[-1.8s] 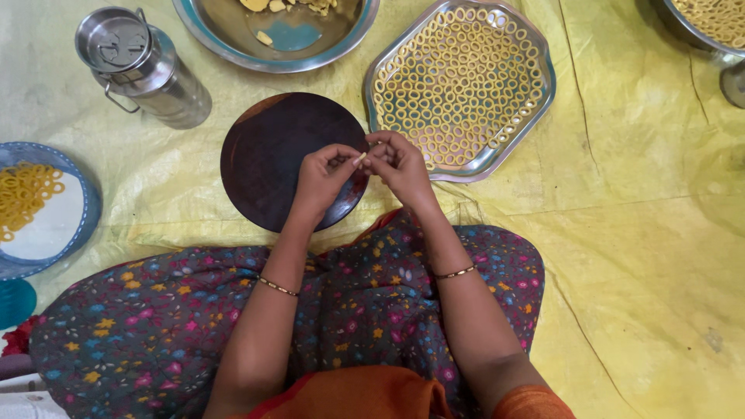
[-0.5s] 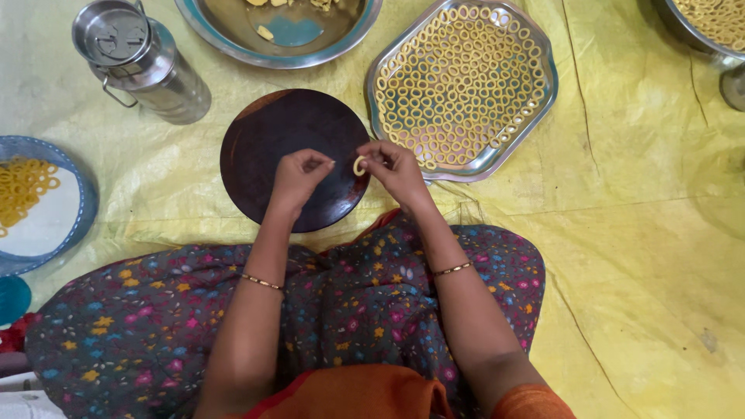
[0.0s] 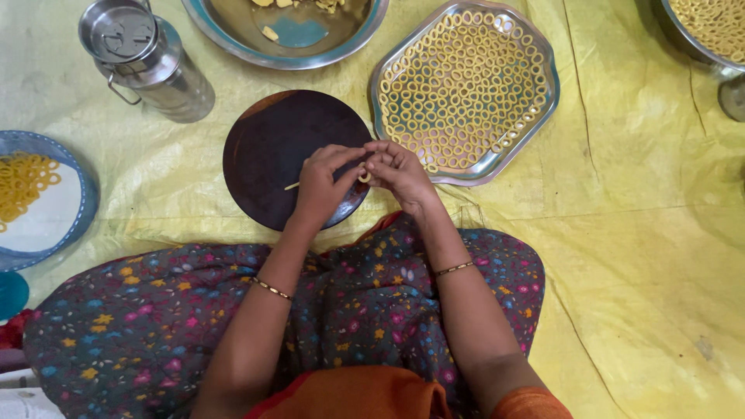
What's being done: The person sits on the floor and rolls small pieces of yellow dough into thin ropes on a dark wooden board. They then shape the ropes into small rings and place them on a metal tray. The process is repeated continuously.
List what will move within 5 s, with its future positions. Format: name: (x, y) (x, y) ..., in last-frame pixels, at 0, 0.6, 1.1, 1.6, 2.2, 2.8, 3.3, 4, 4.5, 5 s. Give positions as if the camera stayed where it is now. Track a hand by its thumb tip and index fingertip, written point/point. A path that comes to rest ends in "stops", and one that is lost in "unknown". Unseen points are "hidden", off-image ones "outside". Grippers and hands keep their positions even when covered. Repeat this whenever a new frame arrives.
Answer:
small yellow dough ring: (364, 176) (358, 171) (354, 178) (348, 169) (336, 163) (387, 170) (436, 164) hidden hidden (435, 172)
left hand: (361, 169)/(362, 154) (350, 165)/(357, 171) (347, 168)/(355, 174) (339, 164)/(346, 168) (335, 169)/(338, 164) (391, 176)/(389, 172) (448, 182)/(443, 166) (453, 187)/(442, 178) (455, 187)/(446, 177) (420, 175)/(407, 173)
right hand: (370, 162)/(366, 149) (364, 165)/(363, 147) (358, 169)/(357, 153) (368, 158)/(364, 151) (368, 160)/(365, 153) (475, 120)/(474, 112) (529, 120)/(527, 115) (513, 121)/(511, 115) stops

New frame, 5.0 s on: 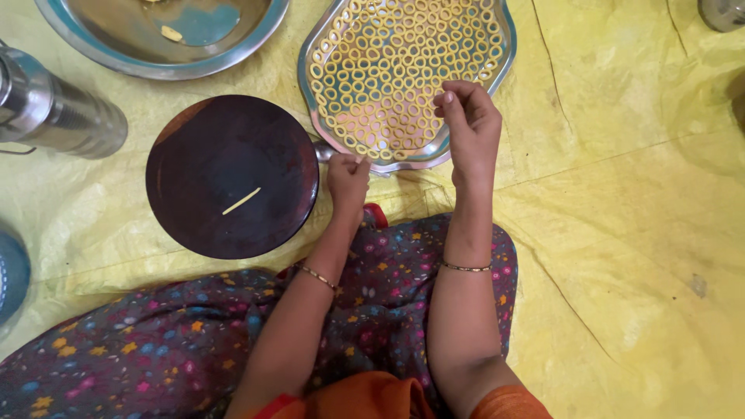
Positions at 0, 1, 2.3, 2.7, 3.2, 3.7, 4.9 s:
steel tray of dough rings: (407, 65) (418, 66) (428, 67) stops
left hand: (369, 160)/(356, 160) (348, 135)/(318, 123) (359, 146)/(371, 137) (267, 194)/(250, 173) (234, 178)/(202, 156) (295, 210)/(273, 165) (285, 191)/(252, 148)
right hand: (447, 94)/(444, 86) (437, 96)/(434, 88) (427, 94)/(423, 91) (404, 108)/(402, 102) (339, 149)/(342, 138) (305, 174)/(306, 160) (289, 191)/(289, 177)

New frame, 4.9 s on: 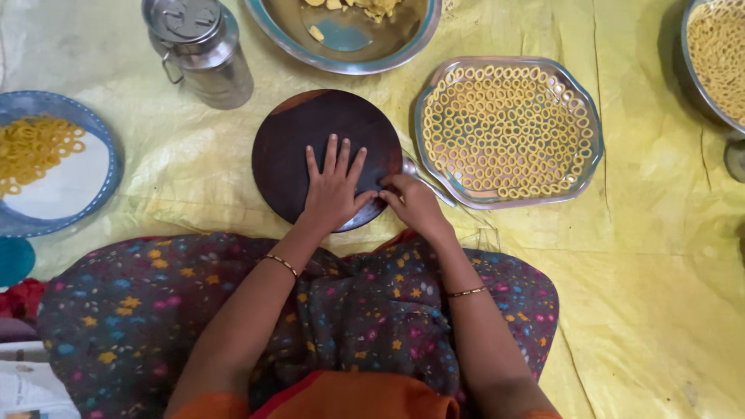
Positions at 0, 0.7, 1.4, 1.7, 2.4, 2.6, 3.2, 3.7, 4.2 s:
thin yellow dough piece: hidden (341, 186) (343, 200) (339, 200) (335, 201) (334, 200) (344, 197) (340, 199) (351, 198)
left hand: (376, 194)/(362, 148) (338, 194)/(321, 149) (345, 234)/(333, 191) (343, 234)/(332, 190) (340, 231)/(327, 186) (339, 227)/(326, 183) (337, 223)/(320, 179) (314, 195)/(312, 190) (351, 226)/(333, 182)
right hand: (382, 194)/(384, 182) (394, 182)/(397, 169) (379, 199)/(381, 182) (375, 200)/(379, 183) stops

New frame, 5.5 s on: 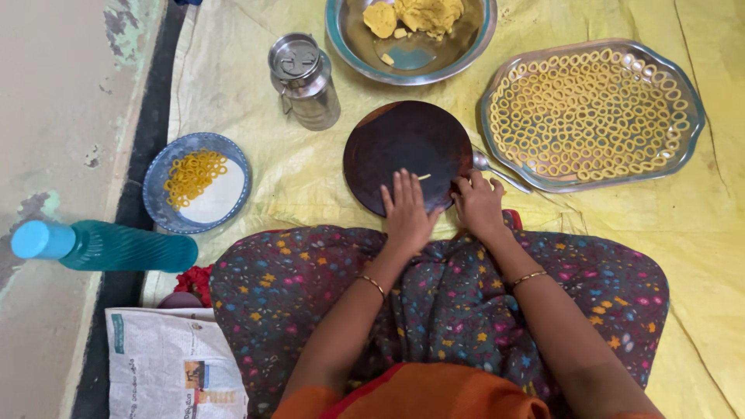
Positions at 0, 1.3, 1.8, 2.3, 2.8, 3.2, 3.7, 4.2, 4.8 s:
thin yellow dough piece: (421, 178) (412, 185) (409, 179) (406, 190) hidden hidden hidden hidden hidden
left hand: (441, 208)/(411, 174) (417, 213)/(397, 187) (419, 203)/(392, 173) (418, 210)/(389, 178) (428, 162)/(409, 126) (432, 223)/(427, 180) (418, 168)/(403, 131) (432, 219)/(418, 177) (430, 208)/(414, 169)
right hand: (453, 195)/(455, 179) (450, 195)/(452, 182) (449, 192)/(451, 179) (449, 186)/(453, 181) (449, 181)/(453, 178) (458, 174)/(455, 173) stops

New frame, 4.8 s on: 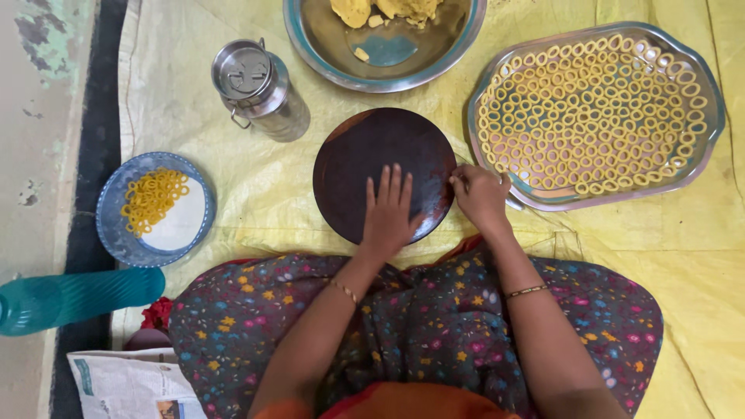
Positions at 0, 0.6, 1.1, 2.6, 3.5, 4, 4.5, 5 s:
thin yellow dough piece: hidden (408, 208) (401, 208) (407, 226) (407, 225) (404, 231) (405, 229) (406, 237)
left hand: (426, 215)/(407, 174) (407, 216)/(402, 200) (391, 202)/(394, 193) (401, 222)/(398, 211) (402, 220)/(404, 215) (400, 221)/(403, 214) (404, 226)/(407, 226) (403, 227)/(408, 235)
right hand: (453, 179)/(455, 178) (458, 182)/(460, 178) (420, 234)/(416, 229) (416, 224)/(420, 215) (410, 231)/(414, 218) (409, 233)/(411, 229) (415, 230)/(419, 204) (410, 235)/(406, 217)

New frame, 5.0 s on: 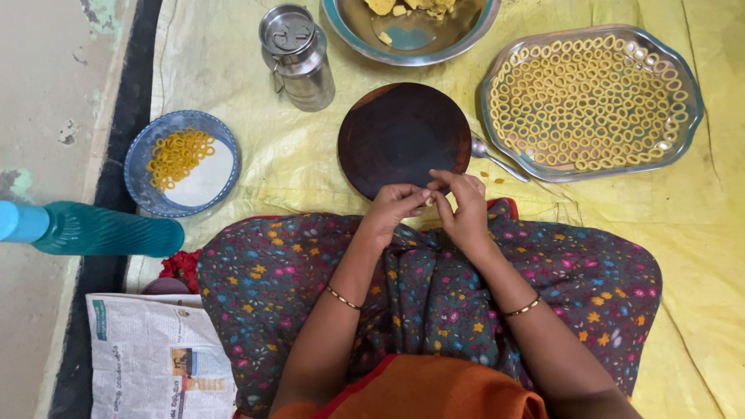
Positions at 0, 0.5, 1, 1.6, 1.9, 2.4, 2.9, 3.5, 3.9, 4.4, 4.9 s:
thin yellow dough piece: (430, 198) (416, 181) (415, 183) (412, 176) (412, 172) (411, 175) (402, 168) (428, 180) (430, 181) (428, 186) (428, 188)
left hand: (426, 192)/(430, 201) (414, 181)/(418, 183) (404, 174)/(417, 180) (401, 174)/(410, 174) (411, 178)/(416, 170) (401, 171)/(411, 172) (404, 171)/(407, 167) (427, 186)/(426, 179) (429, 186)/(428, 180) (430, 191)/(426, 187) (431, 194)/(426, 189)
right hand: (435, 192)/(434, 172) (429, 192)/(430, 178) (424, 196)/(425, 188) (425, 198)/(424, 190) (426, 200)/(424, 192) (425, 203)/(424, 196) (426, 199)/(423, 192) (440, 184)/(440, 171) (445, 180)/(443, 170) (442, 182)/(436, 177) (443, 184)/(436, 180)

